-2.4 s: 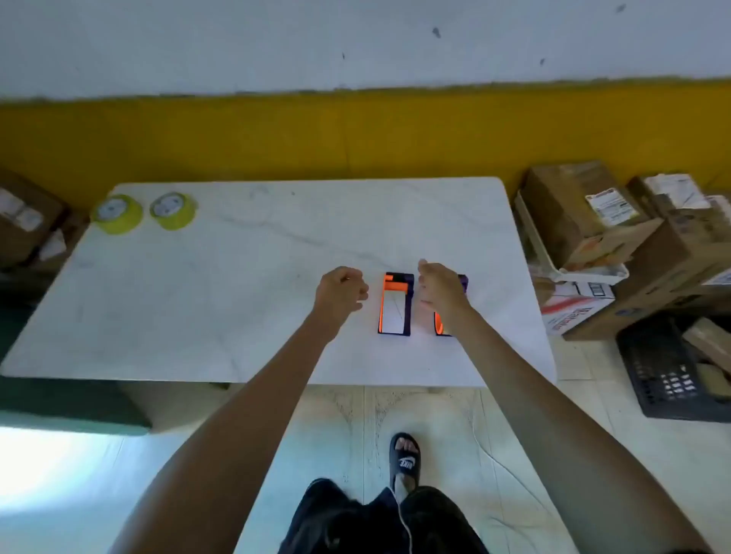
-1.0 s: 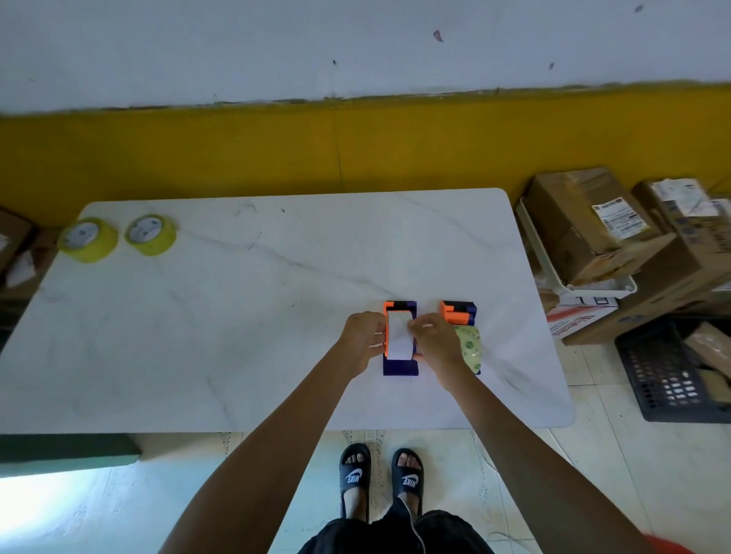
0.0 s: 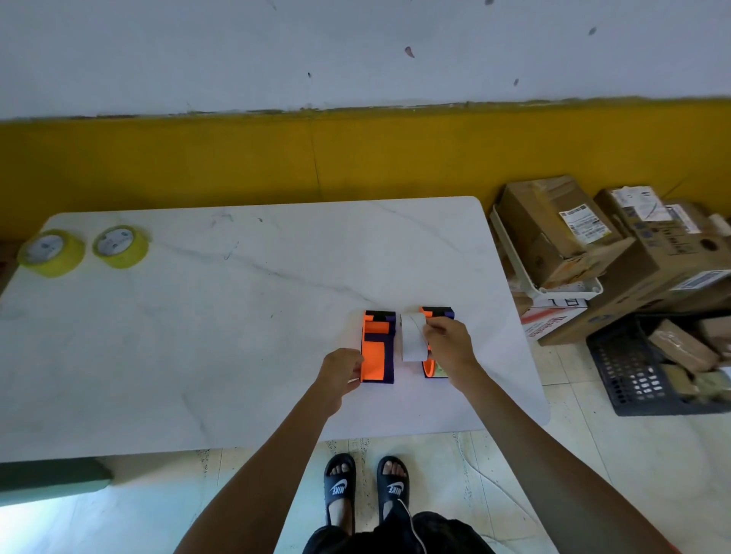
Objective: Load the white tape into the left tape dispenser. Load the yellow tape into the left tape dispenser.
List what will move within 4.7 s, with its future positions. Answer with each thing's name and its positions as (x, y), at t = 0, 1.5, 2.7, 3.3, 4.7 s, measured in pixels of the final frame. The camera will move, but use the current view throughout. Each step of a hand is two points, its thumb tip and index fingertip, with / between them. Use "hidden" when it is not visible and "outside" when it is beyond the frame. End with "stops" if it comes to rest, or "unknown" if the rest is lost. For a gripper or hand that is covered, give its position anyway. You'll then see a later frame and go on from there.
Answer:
white tape roll: (415, 337) (43, 337) (164, 238) (186, 236) (177, 240)
left hand: (360, 362)/(366, 360) (22, 339)/(28, 322) (145, 234)/(154, 227) (170, 265)/(183, 257) (92, 227)/(99, 232)
right hand: (428, 328)/(418, 327) (67, 319)/(57, 325) (174, 234)/(176, 240) (213, 240)/(201, 255) (134, 244)/(135, 255)

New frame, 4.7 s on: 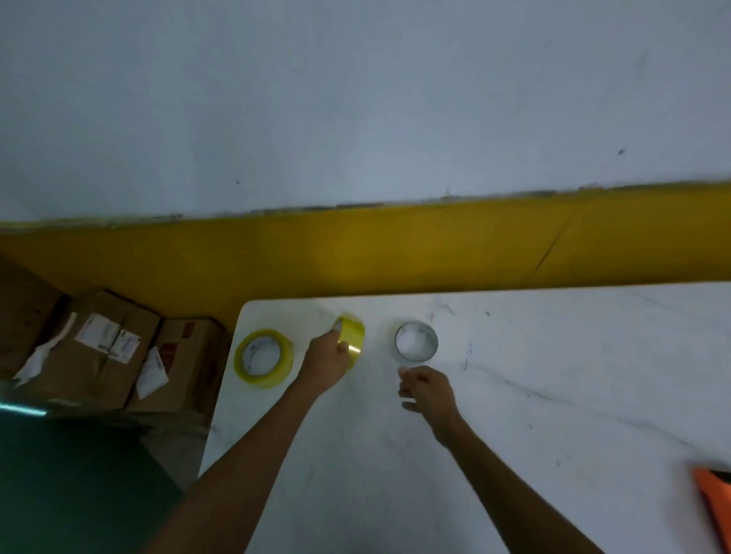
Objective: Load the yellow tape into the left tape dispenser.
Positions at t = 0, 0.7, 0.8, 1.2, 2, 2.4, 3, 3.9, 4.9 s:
yellow tape roll: (349, 340) (356, 319) (363, 329) (439, 399) outside outside outside outside outside
orange and blue tape dispenser: (716, 500) (716, 500) (716, 500) (716, 500) (716, 500) (716, 500) (716, 500) (720, 512) (696, 508)
left hand: (342, 344)/(342, 345) (348, 321)/(357, 326) (355, 332)/(365, 334) (447, 424)/(446, 414) outside outside outside outside outside
right hand: (400, 369)/(399, 383) (366, 317)/(362, 323) (375, 327)/(369, 330) (477, 424)/(463, 427) outside outside outside outside outside

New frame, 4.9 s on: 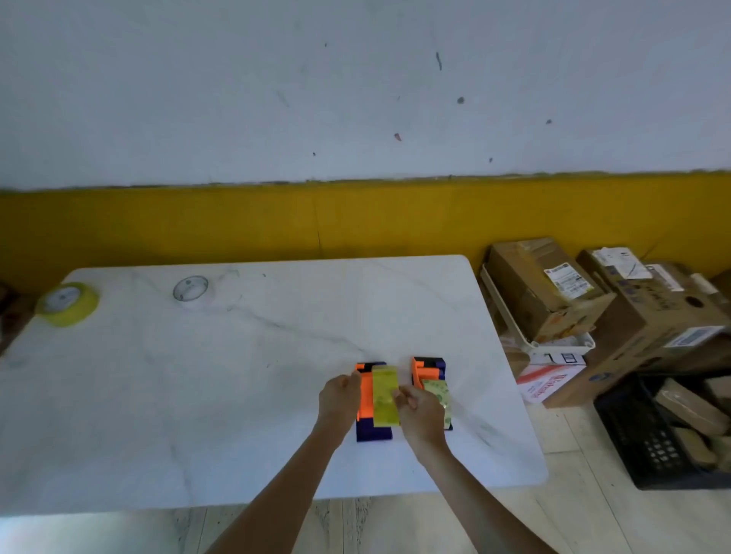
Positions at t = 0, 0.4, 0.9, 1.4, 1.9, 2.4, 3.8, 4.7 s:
yellow tape roll: (386, 395) (379, 393) (372, 398) (370, 407) (371, 405) (370, 404) (347, 422) (339, 366)
orange and blue tape dispenser: (372, 401) (374, 404) (374, 399) (372, 398) (372, 398) (370, 398) (358, 404) (344, 361)
left hand: (356, 375)/(360, 397) (355, 371)/(363, 390) (360, 380)/(363, 398) (365, 399)/(365, 412) (366, 395)/(358, 420) (367, 385)/(347, 412) (357, 442)/(341, 433) (359, 361)/(338, 374)
right hand: (396, 391)/(390, 403) (385, 390)/(379, 394) (384, 396)/(387, 410) (388, 406)/(393, 425) (366, 374)/(363, 379) (375, 370)/(382, 376) (384, 340)/(384, 344) (375, 364)/(337, 368)

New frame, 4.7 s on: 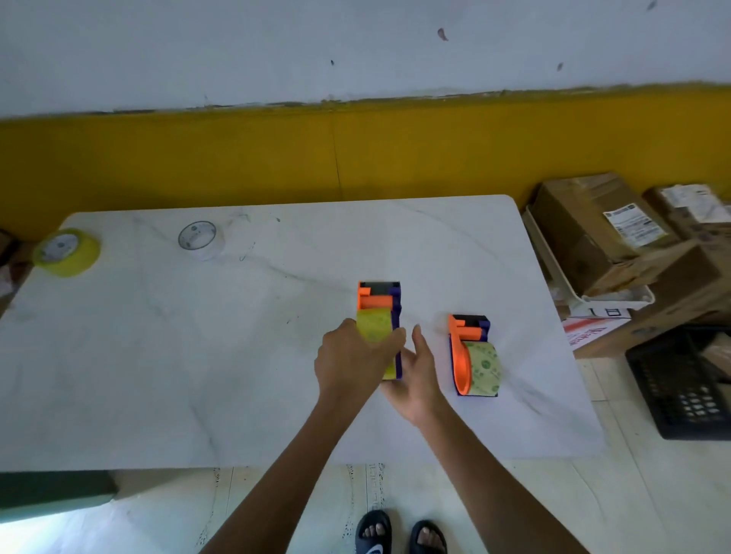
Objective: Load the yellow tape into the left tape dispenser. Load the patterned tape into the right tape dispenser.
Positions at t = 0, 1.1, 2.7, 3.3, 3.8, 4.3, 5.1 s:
yellow tape roll: (376, 335) (397, 366) (398, 373) stops
green patterned tape roll: (482, 368) (482, 368) (483, 367) (495, 354) (529, 354) (565, 355) (527, 323)
orange and blue tape dispenser: (379, 326) (395, 361) stops
left hand: (399, 328)/(373, 342) (424, 362)/(389, 368) (460, 360)/(475, 371) (474, 339)/(487, 341) unknown
right hand: (413, 327)/(369, 330) (425, 377)/(412, 404) (492, 355)/(485, 363) (496, 334)/(499, 335) unknown

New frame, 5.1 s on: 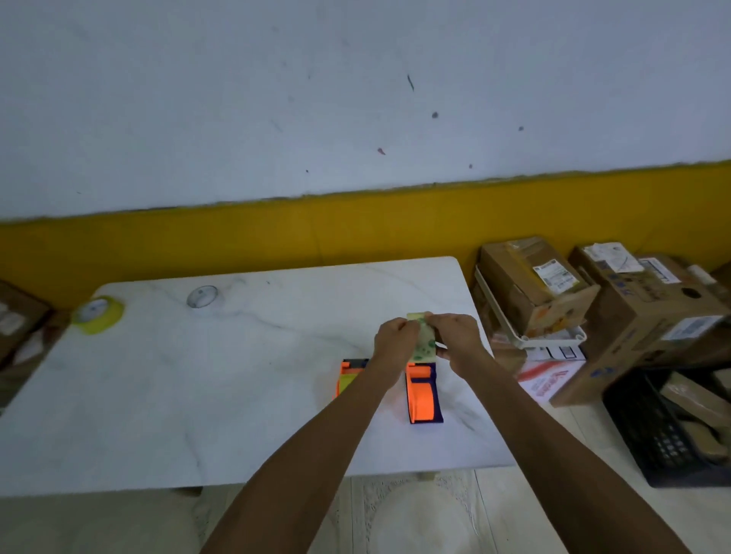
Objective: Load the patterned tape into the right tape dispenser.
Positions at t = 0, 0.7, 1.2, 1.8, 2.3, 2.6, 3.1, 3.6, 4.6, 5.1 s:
green patterned tape roll: (421, 337) (300, 336) (95, 389) (24, 389) (73, 337) (89, 326) (117, 314) (137, 313) (161, 313) (154, 310)
left hand: (413, 327)/(421, 332) (286, 327)/(293, 328) (58, 385)/(66, 384) outside (46, 328)/(54, 326) (63, 316)/(74, 315) (99, 305)/(104, 304) (120, 303)/(127, 306) (158, 306)/(162, 309) (141, 294)/(145, 298)
right hand: (425, 318)/(426, 324) (296, 314)/(298, 321) (78, 370)/(81, 377) (6, 371)/(8, 379) (66, 318)/(62, 325) (82, 309)/(78, 313) (111, 300)/(106, 302) (131, 298)/(129, 301) (162, 281)/(166, 288) (164, 283)/(170, 292)

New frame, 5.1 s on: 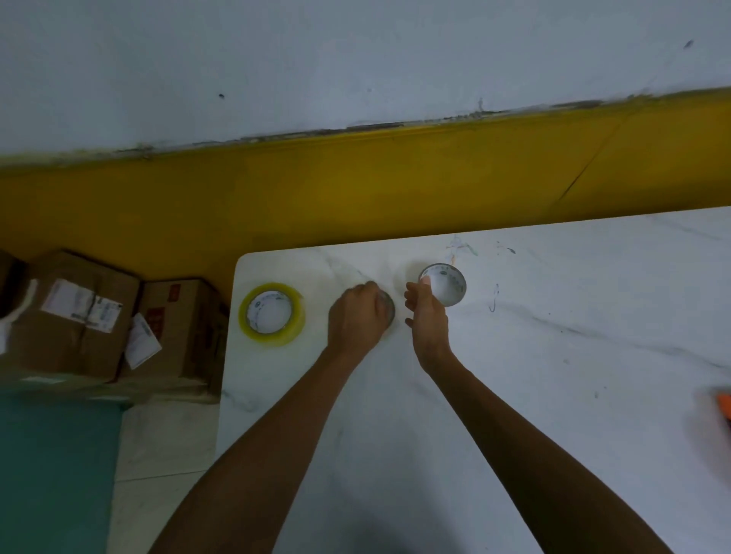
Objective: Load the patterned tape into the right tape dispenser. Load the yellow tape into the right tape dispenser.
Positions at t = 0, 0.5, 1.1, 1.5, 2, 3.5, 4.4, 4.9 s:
yellow tape roll: (272, 314) (271, 312) (269, 310) (281, 287) (341, 286) outside outside outside
left hand: (376, 296)/(373, 299) (301, 328)/(287, 320) (288, 329)/(281, 312) (284, 298)/(278, 294) (334, 290)/(343, 302) outside outside outside
right hand: (424, 280)/(406, 284) (404, 271)/(387, 277) (407, 274)/(390, 280) (394, 263)/(377, 272) (353, 275)/(345, 280) outside outside outside

